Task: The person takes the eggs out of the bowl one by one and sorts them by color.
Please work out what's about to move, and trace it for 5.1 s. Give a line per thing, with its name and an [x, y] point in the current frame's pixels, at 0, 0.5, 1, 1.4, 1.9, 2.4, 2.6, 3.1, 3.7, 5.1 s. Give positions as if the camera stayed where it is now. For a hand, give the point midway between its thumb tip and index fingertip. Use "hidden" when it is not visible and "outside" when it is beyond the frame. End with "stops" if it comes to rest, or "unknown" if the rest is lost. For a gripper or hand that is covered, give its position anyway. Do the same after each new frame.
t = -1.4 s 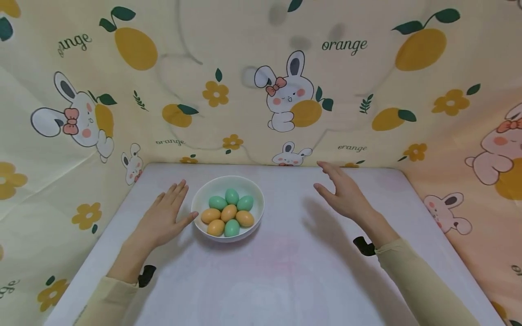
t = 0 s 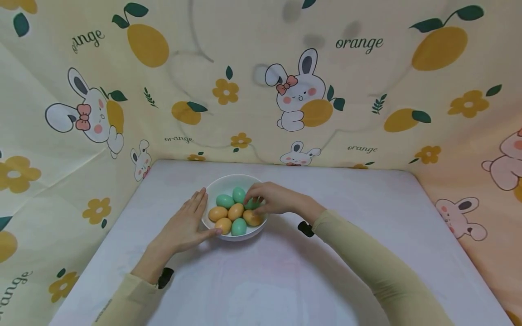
orange egg: [253, 218] [253, 218] [252, 219] [252, 218] [251, 214] [255, 200] [263, 190] [287, 185] [289, 198] [287, 204]
right hand: [254, 210] [254, 216] [253, 221] [254, 220] [254, 215] [259, 199] [266, 191] [290, 185] [293, 198] [291, 203]

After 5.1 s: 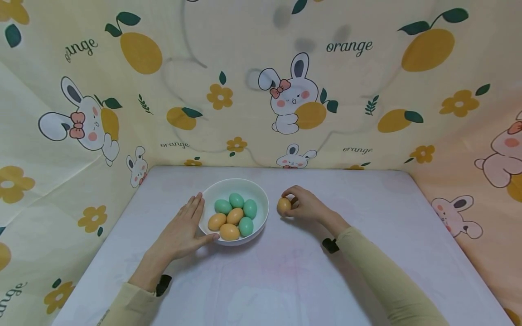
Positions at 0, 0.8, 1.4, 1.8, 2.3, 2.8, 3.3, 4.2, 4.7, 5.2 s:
orange egg: [229, 232] [229, 232] [229, 232] [229, 232] [229, 232] [226, 230] [226, 231] [226, 230] [227, 226] [234, 217]
right hand: [288, 206] [280, 195] [256, 206] [245, 215] [234, 226] [231, 232] [230, 234] [231, 233] [231, 228] [237, 218]

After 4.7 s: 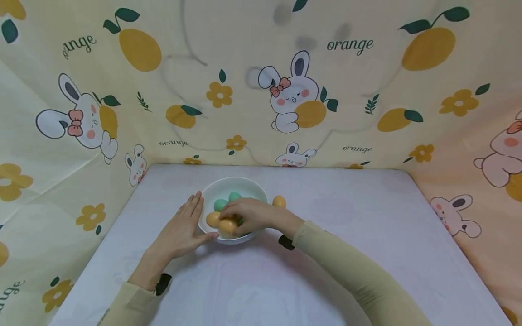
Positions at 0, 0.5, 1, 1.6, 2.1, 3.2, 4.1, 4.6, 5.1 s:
orange egg: [228, 225] [233, 216] [247, 203] [273, 189] [289, 192] [294, 203] stops
right hand: [231, 227] [236, 217] [250, 204] [276, 191] [293, 192] [297, 202] [296, 202] [296, 198] [279, 190]

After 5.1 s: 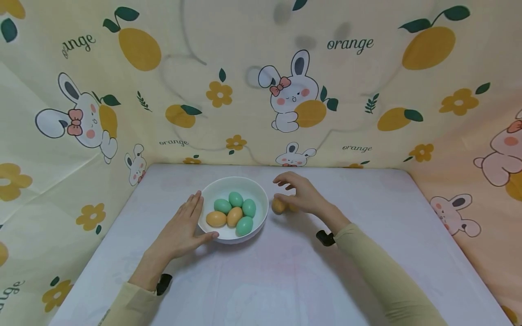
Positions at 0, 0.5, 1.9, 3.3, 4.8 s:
orange egg: [216, 218] [216, 218] [216, 220] [217, 222] [243, 203]
right hand: [279, 189] [251, 198] [222, 219] [221, 222] [248, 204]

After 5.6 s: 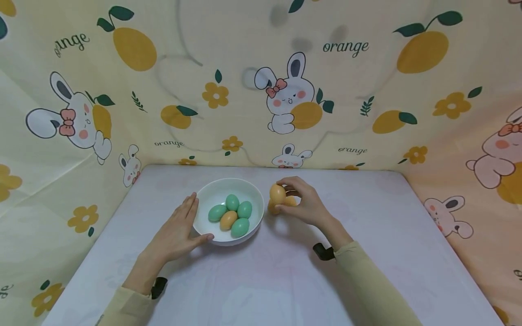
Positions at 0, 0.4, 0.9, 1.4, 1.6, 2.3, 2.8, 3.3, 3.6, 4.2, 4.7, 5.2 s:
orange egg: [277, 193] [296, 193] [305, 198] [305, 203] stops
right hand: [282, 196] [301, 195] [309, 200] [309, 203] [308, 205] [307, 206] [308, 205] [305, 196] [293, 192] [266, 197] [248, 207] [237, 218]

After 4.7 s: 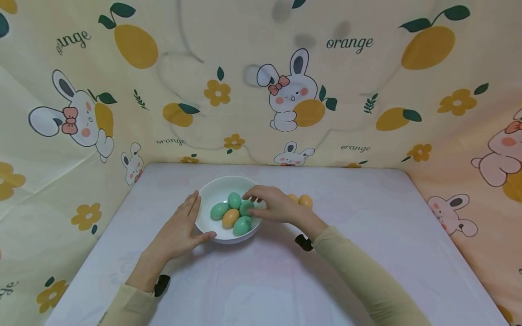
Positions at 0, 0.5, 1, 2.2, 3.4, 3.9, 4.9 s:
orange egg: [231, 218] [231, 218] [229, 220] [223, 224] [222, 225] [223, 221] [253, 199]
right hand: [251, 205] [240, 217] [235, 219] [226, 226] [225, 225] [226, 221] [257, 199]

